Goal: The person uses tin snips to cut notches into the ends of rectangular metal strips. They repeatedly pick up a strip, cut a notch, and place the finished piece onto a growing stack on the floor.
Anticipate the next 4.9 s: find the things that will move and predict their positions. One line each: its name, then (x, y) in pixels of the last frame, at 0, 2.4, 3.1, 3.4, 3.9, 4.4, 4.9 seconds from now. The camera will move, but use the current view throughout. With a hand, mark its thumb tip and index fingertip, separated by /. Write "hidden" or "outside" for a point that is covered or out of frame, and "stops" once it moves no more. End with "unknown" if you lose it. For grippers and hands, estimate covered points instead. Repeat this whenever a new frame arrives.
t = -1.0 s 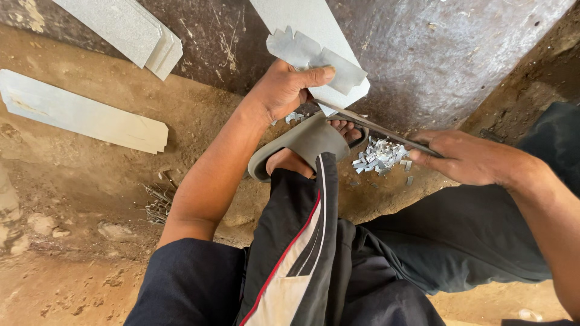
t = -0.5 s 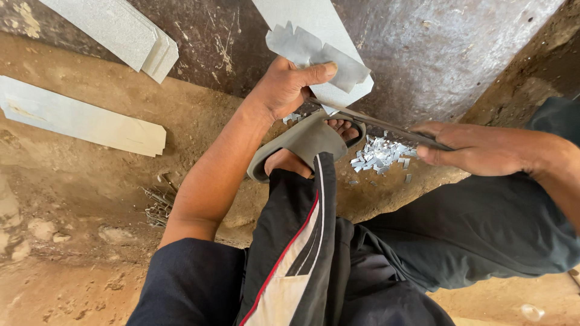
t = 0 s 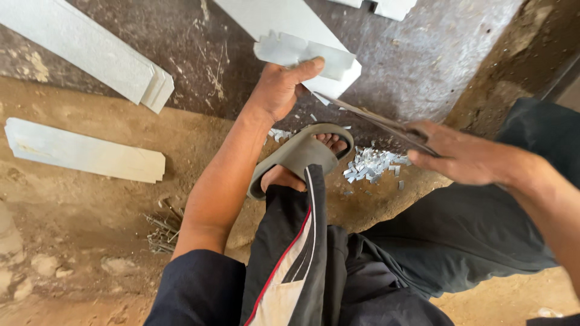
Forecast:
tin snips: (373, 119) (409, 103) stops
small notched metal template: (304, 54) (234, 115) (235, 92) (288, 81) (303, 73) (306, 72) (317, 77)
long galvanized metal strip: (276, 20) outside stops
long galvanized metal strip: (77, 43) (77, 43) (77, 43) (77, 43) (33, 26) (35, 25) (247, 49)
left hand: (315, 59)/(315, 41) (247, 116)/(258, 115) (252, 104)/(259, 118) (222, 96)/(221, 91) (98, 55)/outside (41, 38)/(63, 45) (276, 98)/(278, 105)
right hand: (410, 149)/(411, 138) (312, 10)/(309, 12) (327, 114)/(325, 110) (318, 93)/(317, 100) (324, 76)/(323, 85) (332, 80)/(334, 75) (296, 91)/(297, 90)

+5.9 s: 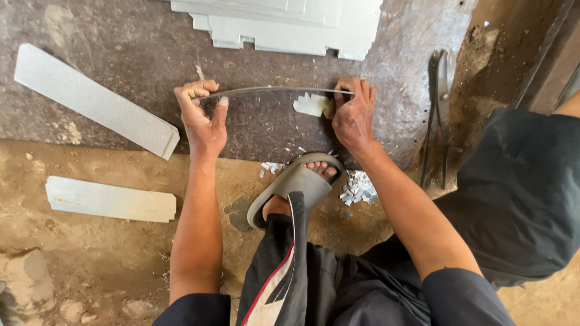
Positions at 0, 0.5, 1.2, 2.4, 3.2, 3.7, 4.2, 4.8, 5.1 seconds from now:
small notched metal template: (319, 106) (319, 106) hidden (334, 74) (339, 74) (333, 82) stops
long galvanized metal strip: (272, 90) (272, 77) (294, 74) (276, 87) (281, 88) (284, 87) stops
left hand: (226, 93)/(204, 89) (211, 84)/(180, 54) (340, 133)/(348, 113) (339, 83)/(340, 57) (343, 99)/(355, 69) (331, 101)/(341, 89) (333, 101)/(342, 93) (337, 98)/(345, 93) (339, 97)/(346, 91)
right hand: (333, 86)/(333, 84) (338, 76)/(340, 79) (359, 72)/(368, 76) (347, 88)/(359, 52) (350, 89)/(357, 56) (353, 86)/(359, 57) (354, 87)/(370, 64) stops

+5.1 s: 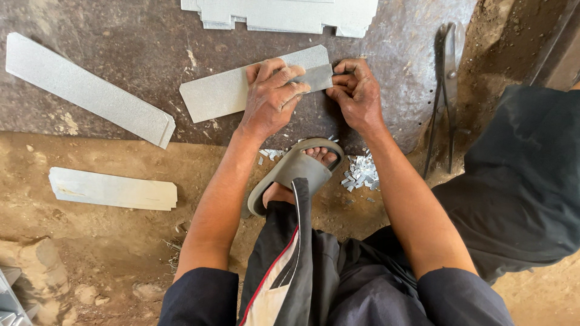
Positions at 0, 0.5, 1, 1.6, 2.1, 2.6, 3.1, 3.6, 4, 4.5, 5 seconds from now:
tin snips: (448, 88) (448, 88) (448, 88) (447, 94) (442, 101) (404, 92) (381, 127) (364, 132) (364, 134) (368, 133) (358, 147)
small notched metal template: (302, 81) (307, 77) (302, 93) (297, 97) (299, 95) (301, 95) (311, 79) (319, 79) (319, 82) (321, 81) (263, 81)
long galvanized metal strip: (252, 85) (257, 80) (261, 89) (254, 95) (256, 91) (259, 90) (265, 76) (269, 77) (268, 78) (272, 74) (226, 58)
left hand: (306, 93)/(311, 87) (322, 108)/(315, 93) (312, 87)/(309, 69) (306, 97)/(306, 87) (309, 95)/(310, 85) (310, 93)/(315, 82) (324, 77)/(330, 67) (335, 79)/(338, 70) (335, 83)/(339, 73) (337, 85)/(341, 74) (274, 83)/(276, 69)
right hand: (322, 81)/(332, 58) (327, 77)/(336, 57) (336, 96)/(348, 77) (428, 123)/(449, 121) (427, 139)/(437, 140) (399, 127)/(395, 133) (370, 161)/(362, 166) (355, 169)/(349, 161) (353, 167)/(354, 172) (353, 165)/(361, 180) (385, 181)/(376, 173)

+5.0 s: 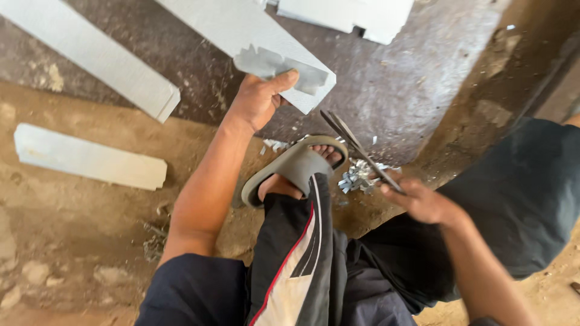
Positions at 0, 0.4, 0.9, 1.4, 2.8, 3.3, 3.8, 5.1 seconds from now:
tin snips: (361, 151) (347, 148) (338, 153) (336, 154) (342, 161) (412, 137) (440, 95) (440, 95)
small notched metal template: (281, 69) (288, 93) (285, 95) (278, 95) (293, 104) (287, 69) (320, 92) (328, 101)
long galvanized metal strip: (246, 36) (271, 65) (274, 72) (264, 75) (283, 82) (249, 45) (285, 71) (294, 72)
left hand: (293, 73)/(295, 58) (298, 102)/(306, 77) (296, 100)/(311, 87) (277, 82)/(304, 87) (291, 93)/(321, 97) (279, 54)/(307, 44) (329, 87)/(327, 62) (337, 96)/(338, 70)
right hand: (381, 189)/(371, 179) (380, 172)/(373, 168) (371, 177)/(369, 176) (368, 181)/(373, 185) (379, 185)/(400, 190) (410, 175)/(396, 169) (377, 135)/(364, 134) (359, 133)/(356, 133)

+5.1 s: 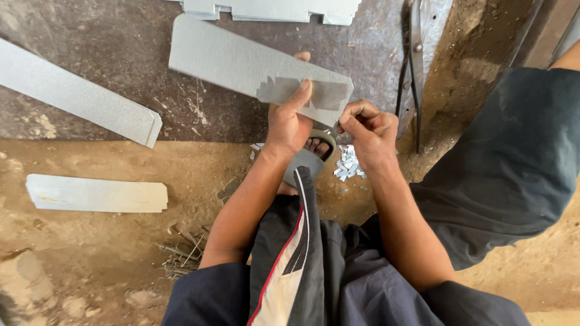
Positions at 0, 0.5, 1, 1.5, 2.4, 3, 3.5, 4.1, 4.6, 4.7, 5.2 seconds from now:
small notched metal template: (302, 92) (279, 96) (242, 101) (201, 89) (234, 110) (234, 110) (234, 110) (234, 110) (242, 121) (242, 126) (286, 68)
long galvanized metal strip: (259, 71) (228, 68) (287, 123) (331, 82) (288, 83) (281, 80) (255, 62) (254, 63) (254, 64) (253, 64) (248, 64)
left hand: (307, 86)/(305, 58) (291, 92)/(286, 67) (240, 107)/(255, 87) (211, 87)/(206, 55) (229, 84)/(223, 77) (223, 80)/(197, 69) (187, 69)/(166, 46) (176, 63)/(157, 41) (246, 131)/(243, 113) (246, 132)/(243, 121) (314, 64)/(316, 41)
right hand: (341, 118)/(338, 118) (368, 157)/(368, 154) (412, 115)/(357, 127) (404, 115)/(403, 126) (355, 85)/(351, 81) (343, 81)/(347, 85) (322, 66)/(332, 51) (316, 78)/(326, 48) (316, 78)/(326, 49) (316, 78)/(327, 47) (316, 77)/(327, 42)

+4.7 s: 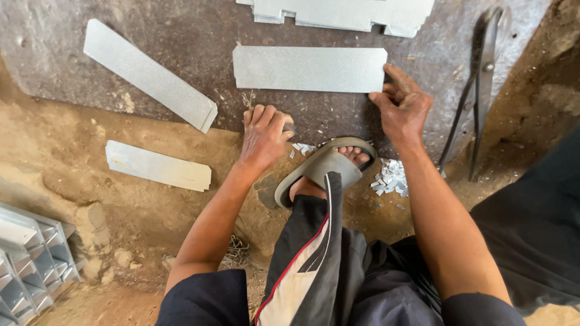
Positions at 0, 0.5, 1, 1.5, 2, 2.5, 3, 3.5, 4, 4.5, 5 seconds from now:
tin snips: (481, 83) (481, 83) (481, 83) (481, 83) (481, 83) (481, 83) (484, 85) (462, 115) (419, 138) (405, 136) (404, 136)
small notched metal template: (288, 127) (340, 76) (357, 80) (360, 81) (359, 80) (349, 90) (350, 95) (352, 93) (374, 70) (370, 75) (368, 77)
long galvanized metal strip: (309, 69) (304, 69) (303, 69) (304, 69) (304, 68) (311, 76) (315, 77) (315, 76) (329, 59) (326, 65) (325, 66)
left hand: (291, 133)/(290, 122) (369, 75)/(376, 52) (356, 96)/(362, 83) (360, 95)/(365, 84) (363, 95)/(368, 80) (362, 90)/(362, 74) (369, 91)/(370, 82) (370, 91)/(371, 84) (391, 69)/(393, 57) (388, 72)/(391, 63) (386, 75)/(387, 67)
right hand: (370, 88)/(387, 59) (370, 88)/(387, 54) (371, 88)/(392, 56) (372, 87)/(392, 61) (374, 80)/(395, 59) (379, 99)/(396, 76) (448, 137)/(483, 136) (445, 153)/(447, 173) (402, 182)/(391, 176) (390, 170)/(386, 163) (390, 168)/(394, 179)

